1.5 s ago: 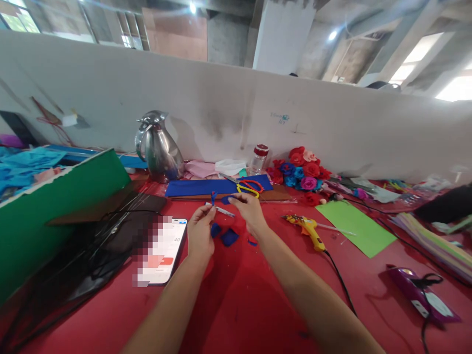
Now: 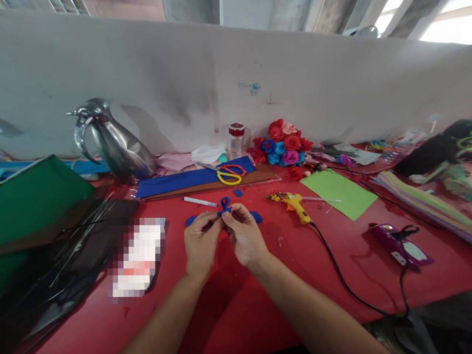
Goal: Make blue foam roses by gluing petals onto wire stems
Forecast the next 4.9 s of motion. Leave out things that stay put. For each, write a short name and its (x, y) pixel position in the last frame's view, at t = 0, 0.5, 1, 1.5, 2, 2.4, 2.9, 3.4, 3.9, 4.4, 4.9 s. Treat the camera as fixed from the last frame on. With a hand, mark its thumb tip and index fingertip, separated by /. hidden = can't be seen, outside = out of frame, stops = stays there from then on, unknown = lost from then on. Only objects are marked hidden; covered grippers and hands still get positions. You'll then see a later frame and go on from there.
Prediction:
blue foam rose bud on wire stem: (225, 204) (225, 203) (212, 202) (215, 201) (210, 207) stops
left hand: (227, 216)/(225, 216) (227, 217)/(226, 216) (223, 215)/(217, 213) (215, 215)/(207, 208) (214, 213)/(210, 208) (211, 208)/(210, 209) (216, 213)/(213, 208) (214, 213)/(214, 211) (216, 212)/(216, 207) (205, 204)/(209, 201) (219, 213)/(218, 214)
right hand: (223, 214)/(231, 214) (224, 213)/(227, 211) (221, 215)/(223, 210) (217, 219)/(218, 216) (217, 220)/(216, 219) (217, 221)/(215, 220) stops

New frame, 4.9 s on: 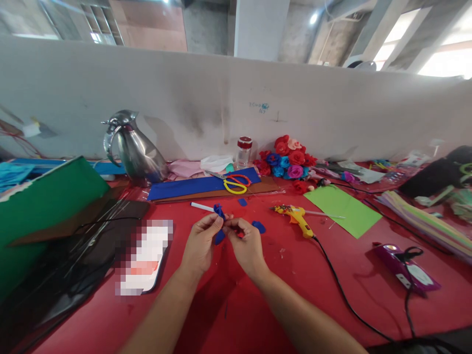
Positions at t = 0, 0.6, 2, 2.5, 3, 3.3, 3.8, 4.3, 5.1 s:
blue foam rose bud on wire stem: (219, 211) (216, 210) (227, 208) (225, 208) (226, 209) (228, 210) (229, 211) (228, 210) (232, 212)
yellow hot glue gun: (296, 217) (296, 217) (294, 214) (284, 208) (275, 215) (265, 221) (263, 221) (268, 218) (264, 220)
left hand: (227, 218)/(225, 219) (225, 217)/(222, 221) (227, 220)/(225, 215) (226, 221)/(222, 216) (228, 220)/(223, 219) (229, 222)/(224, 222) (231, 222)/(225, 225) (229, 225)/(225, 224) (229, 229)/(228, 226)
right hand: (224, 227)/(222, 228) (227, 230)/(219, 229) (294, 223)/(298, 222) (276, 219)/(281, 216) (265, 220)/(260, 226) (254, 228)/(245, 220) (254, 227)/(246, 222) (257, 225)/(254, 228) (255, 228)/(250, 227)

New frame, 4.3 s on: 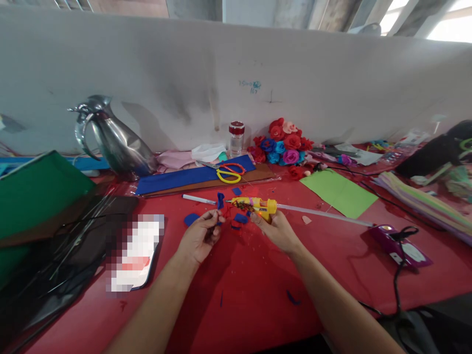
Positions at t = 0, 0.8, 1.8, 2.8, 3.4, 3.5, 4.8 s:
blue foam rose bud on wire stem: (220, 201) (224, 203) (224, 204) (233, 206) (229, 204) (229, 204) (219, 203)
yellow hot glue gun: (260, 206) (257, 209) (291, 206) stops
left hand: (222, 216)/(217, 215) (222, 220)/(221, 218) (227, 223)/(222, 225) (234, 221)/(231, 224) (233, 220)/(231, 222) (232, 219)/(229, 218) (225, 212)/(221, 210)
right hand: (250, 214)/(248, 218) (248, 217)/(243, 216) (225, 211)/(222, 215) (231, 211)/(234, 214) (229, 214)/(230, 218) (230, 213)/(230, 216) (226, 221)/(219, 220)

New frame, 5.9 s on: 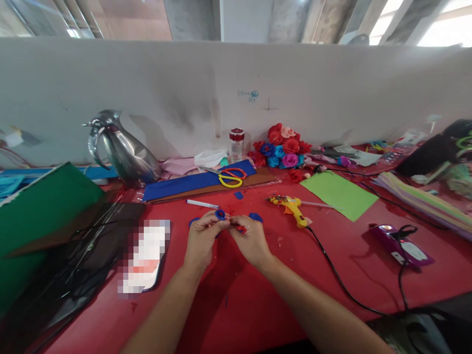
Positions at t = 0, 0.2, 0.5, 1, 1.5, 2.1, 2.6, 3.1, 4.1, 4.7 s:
blue foam rose bud on wire stem: (221, 214) (221, 216) (223, 209) (224, 210) (231, 204) (227, 206) (225, 206) (221, 206) (225, 203) (225, 205)
yellow hot glue gun: (291, 207) (291, 207) (291, 207) (291, 207) (291, 207) (291, 207) (291, 207) (294, 206) (257, 212) (254, 216)
left hand: (231, 221)/(227, 222) (232, 222)/(230, 219) (231, 219)/(229, 214) (231, 220)/(230, 214) (235, 221)/(234, 213) (229, 215)/(227, 216) (226, 216)/(224, 216) (221, 213)/(221, 216) (223, 220)/(220, 214) (224, 219)/(222, 216)
right hand: (227, 224)/(219, 224) (228, 223)/(220, 224) (227, 223)/(220, 224) (224, 225)/(220, 229) (230, 220)/(226, 221) (225, 223)/(222, 225) (224, 223)/(224, 222) (293, 214)/(299, 214) (248, 220)/(246, 214) (245, 223)/(243, 219)

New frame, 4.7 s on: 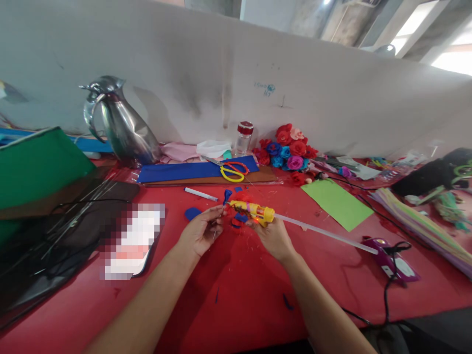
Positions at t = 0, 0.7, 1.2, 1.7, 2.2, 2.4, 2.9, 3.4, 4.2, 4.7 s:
blue foam rose bud on wire stem: (226, 198) (228, 197) (228, 196) (229, 196) (236, 196) (239, 196) (229, 202) stops
yellow hot glue gun: (257, 212) (259, 212) (289, 202) (299, 212) stops
left hand: (222, 212)/(222, 208) (224, 213)/(222, 209) (223, 215)/(221, 208) (226, 215)/(222, 211) (235, 217)/(229, 216) (235, 216)/(230, 215) (231, 213)/(228, 212) (233, 215)/(231, 215) stops
right hand: (245, 219)/(242, 215) (245, 218)/(243, 213) (273, 199)/(275, 215) (260, 205)/(257, 209) (232, 212)/(231, 213) (236, 210)/(235, 214) (230, 219)/(230, 220) stops

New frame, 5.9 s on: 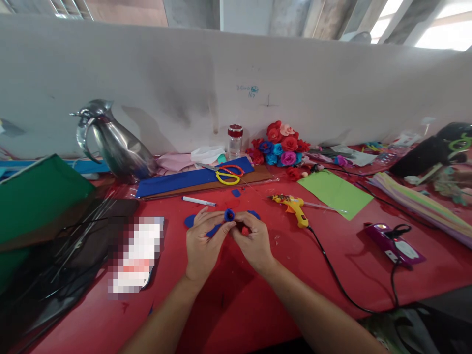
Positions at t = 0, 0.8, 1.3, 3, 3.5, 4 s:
blue foam rose bud on wire stem: (229, 215) (236, 202) (227, 207) (241, 199) (240, 202) (230, 224)
left hand: (231, 221)/(233, 220) (221, 213)/(222, 209) (232, 220)/(232, 216) unknown
right hand: (230, 225)/(227, 228) (230, 221)/(228, 220) (226, 224)/(225, 227) (236, 218)/(235, 219) (235, 221)/(234, 221) (228, 256)/(224, 253)

